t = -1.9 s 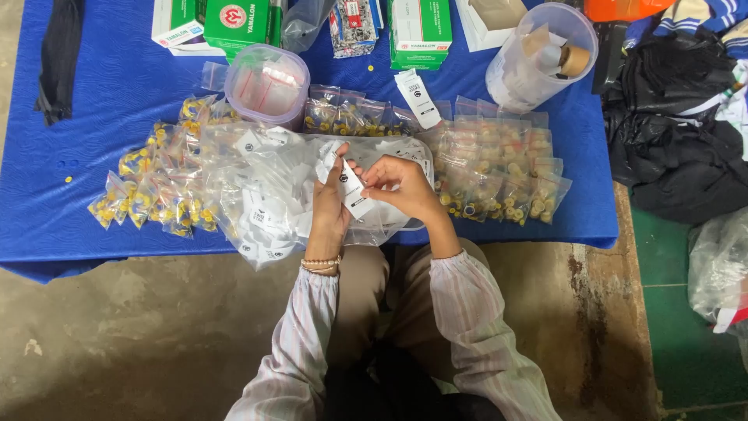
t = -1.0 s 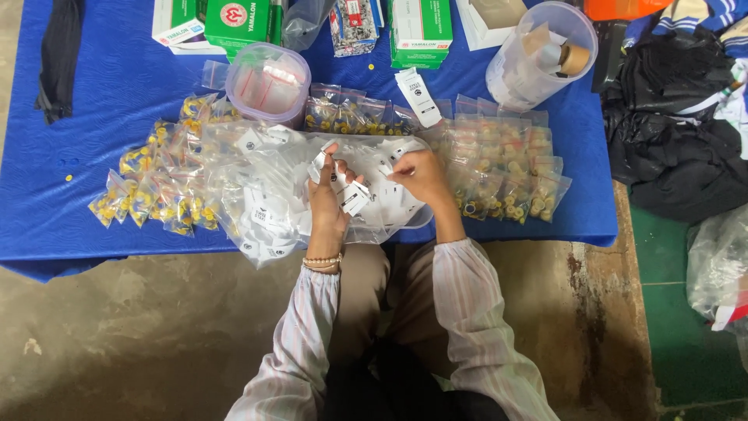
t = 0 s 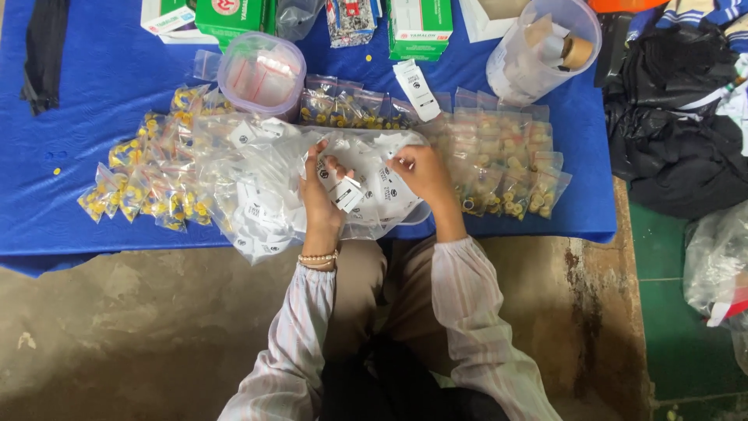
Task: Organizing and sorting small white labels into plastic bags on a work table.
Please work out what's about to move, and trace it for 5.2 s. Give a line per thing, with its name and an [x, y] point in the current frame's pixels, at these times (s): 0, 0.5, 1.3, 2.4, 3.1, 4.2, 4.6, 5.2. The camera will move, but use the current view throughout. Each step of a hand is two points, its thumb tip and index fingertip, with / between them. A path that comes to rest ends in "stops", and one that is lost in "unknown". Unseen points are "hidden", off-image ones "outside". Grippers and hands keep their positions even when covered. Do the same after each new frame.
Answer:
stack of white labels: [337, 186] [337, 186] [332, 186] [330, 186] [331, 186] [351, 191] [353, 189] [364, 174]
white printed label: hidden hidden hidden hidden [417, 161] [381, 181] [375, 149] [368, 169]
left hand: [313, 151]/[327, 142] [320, 152]/[333, 145] [314, 150]/[317, 143] [313, 151]/[318, 145] [315, 153]/[320, 145] [352, 156]/[356, 141] [336, 152]/[360, 147] [347, 134]/[352, 110]
right hand: [388, 160]/[391, 160] [410, 164]/[405, 154] [433, 161]/[421, 156] [406, 164]/[402, 160] [431, 143]/[431, 135] [392, 177]/[383, 182] [387, 158]/[382, 167] [380, 177]/[383, 153]

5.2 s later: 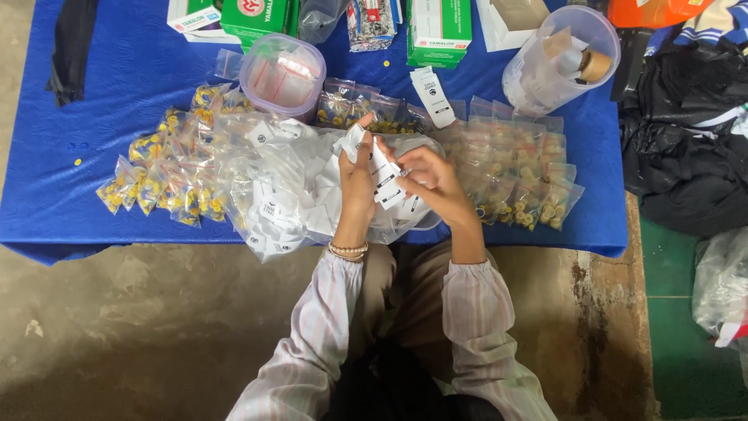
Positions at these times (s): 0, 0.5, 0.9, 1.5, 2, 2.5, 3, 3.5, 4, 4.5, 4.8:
stack of white labels: [381, 175] [369, 165] [370, 162] [365, 159] [361, 162] [363, 171] [363, 169] [384, 176] [385, 178] [360, 169] [362, 169]
white printed label: hidden hidden hidden hidden hidden hidden [404, 178] [412, 170] [388, 174] hidden hidden
left hand: [366, 136]/[372, 112] [349, 140]/[332, 120] [352, 142]/[337, 122] [343, 137]/[340, 125] [351, 147]/[339, 134] [358, 156]/[348, 132] [359, 156]/[350, 132] [392, 147]/[391, 134] [377, 144]/[383, 137] [339, 146]/[337, 132] [350, 145]/[343, 131]
right hand: [396, 180]/[400, 156] [391, 185]/[399, 167] [392, 174]/[403, 166] [377, 178]/[374, 170] [425, 161]/[422, 157] [397, 178]/[401, 160] [408, 174]/[406, 167] [421, 155]/[427, 150] [391, 156]/[395, 144] [392, 180]/[392, 176] [381, 189]/[384, 187]

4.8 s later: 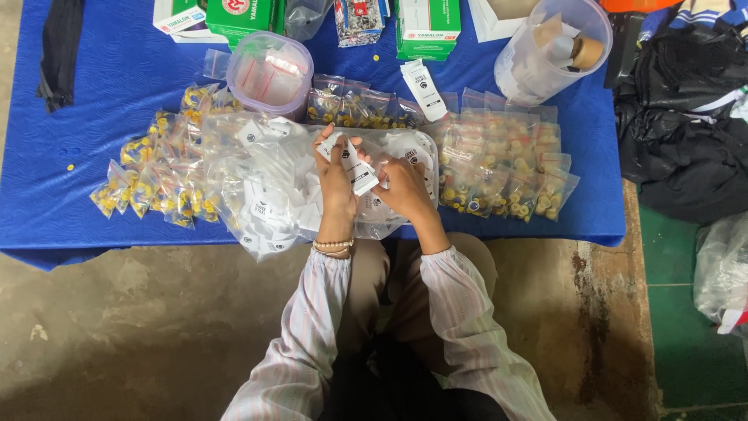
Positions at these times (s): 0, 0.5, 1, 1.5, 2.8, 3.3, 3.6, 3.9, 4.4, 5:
stack of white labels: [353, 166] [351, 169] [374, 174] [377, 177] [354, 167] [353, 168] [352, 168] [352, 169] [361, 171] [353, 166]
white printed label: hidden hidden hidden hidden hidden hidden hidden [380, 196] [382, 168] hidden
left hand: [340, 142]/[333, 128] [336, 143]/[334, 129] [384, 148]/[384, 133] [384, 134]/[382, 137] [336, 134]/[343, 132] [329, 136]/[338, 133] [328, 137]/[338, 134] [329, 137]/[338, 134] [347, 131]/[367, 133] [335, 136]/[340, 127]
right hand: [374, 186]/[377, 184] [402, 172]/[402, 163] [400, 166]/[406, 162] [383, 156]/[383, 155] [429, 171]/[433, 165] [414, 168]/[402, 164] [382, 202]/[381, 188] [381, 192]/[384, 188] [377, 167]/[395, 152] [385, 170]/[389, 165]

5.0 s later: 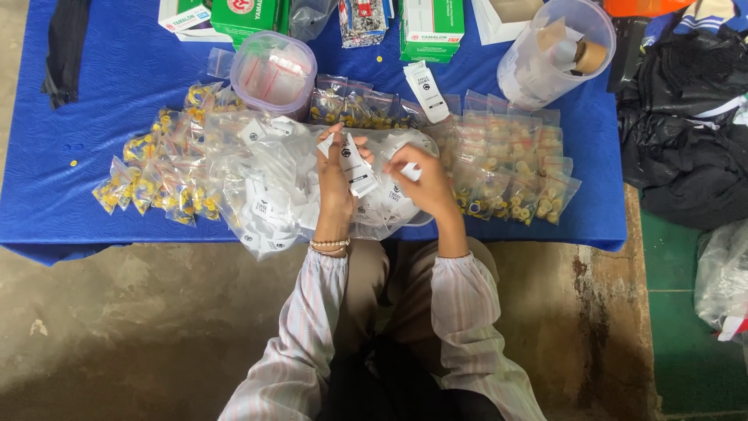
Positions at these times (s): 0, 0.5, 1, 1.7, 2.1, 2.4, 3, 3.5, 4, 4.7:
stack of white labels: [353, 166] [353, 167] [360, 171] [361, 169] [366, 177] [378, 188] [373, 183] [356, 174] [365, 179] [354, 172]
white printed label: hidden hidden [403, 152] [375, 159] [389, 180] [379, 185] hidden hidden hidden hidden
left hand: [336, 136]/[341, 127] [340, 138]/[344, 128] [360, 140]/[360, 131] [370, 144]/[370, 131] [354, 135]/[374, 135] [387, 145]/[402, 154] [366, 136]/[384, 141] [338, 137]/[349, 131] [359, 138]/[372, 136] [337, 137]/[348, 130]
right hand: [385, 170]/[389, 165] [384, 192]/[387, 175] [409, 149]/[415, 154] [388, 164]/[393, 148] [398, 182]/[395, 168] [402, 176]/[398, 158] [392, 157]/[396, 145] [417, 165]/[409, 159] [428, 158]/[425, 168] [387, 206]/[388, 197]

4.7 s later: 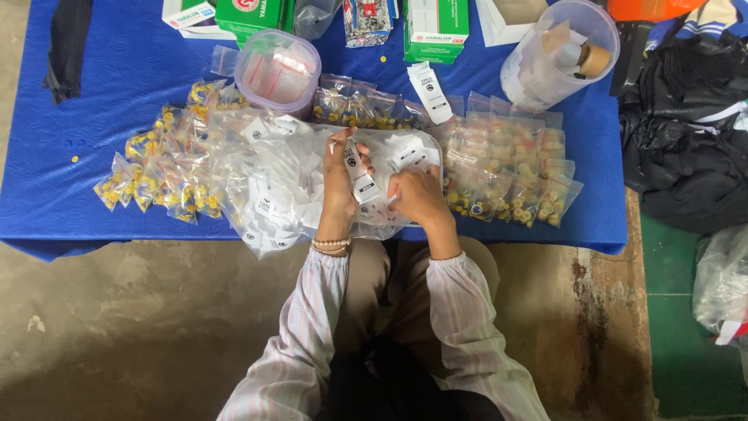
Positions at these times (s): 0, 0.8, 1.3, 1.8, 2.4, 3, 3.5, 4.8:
right hand: [391, 207]/[391, 198] [419, 168]/[412, 164] [385, 206]/[383, 184] [393, 197]/[392, 184] [424, 176]/[422, 172] [403, 164]/[409, 180] [388, 158]/[389, 151] [391, 187]/[391, 179]

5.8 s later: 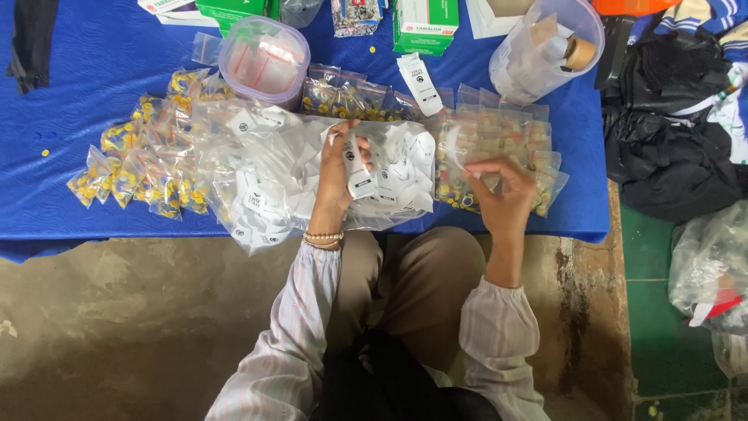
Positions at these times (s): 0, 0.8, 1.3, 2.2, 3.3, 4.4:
stack of white labels: [356, 167] [372, 171] [359, 173] [358, 163] stops
white printed label: [453, 150] [398, 140] [349, 129] hidden hidden hidden
left hand: [344, 129]/[354, 124] [364, 118]/[384, 120] [363, 125]/[369, 114] [356, 130]/[358, 118] [348, 126]/[351, 118] [347, 124]/[350, 120]
right hand: [463, 166]/[464, 161] [408, 146]/[422, 112] [398, 147]/[396, 128] [418, 159]/[415, 154] [372, 189]/[380, 183] [396, 186]/[400, 175]

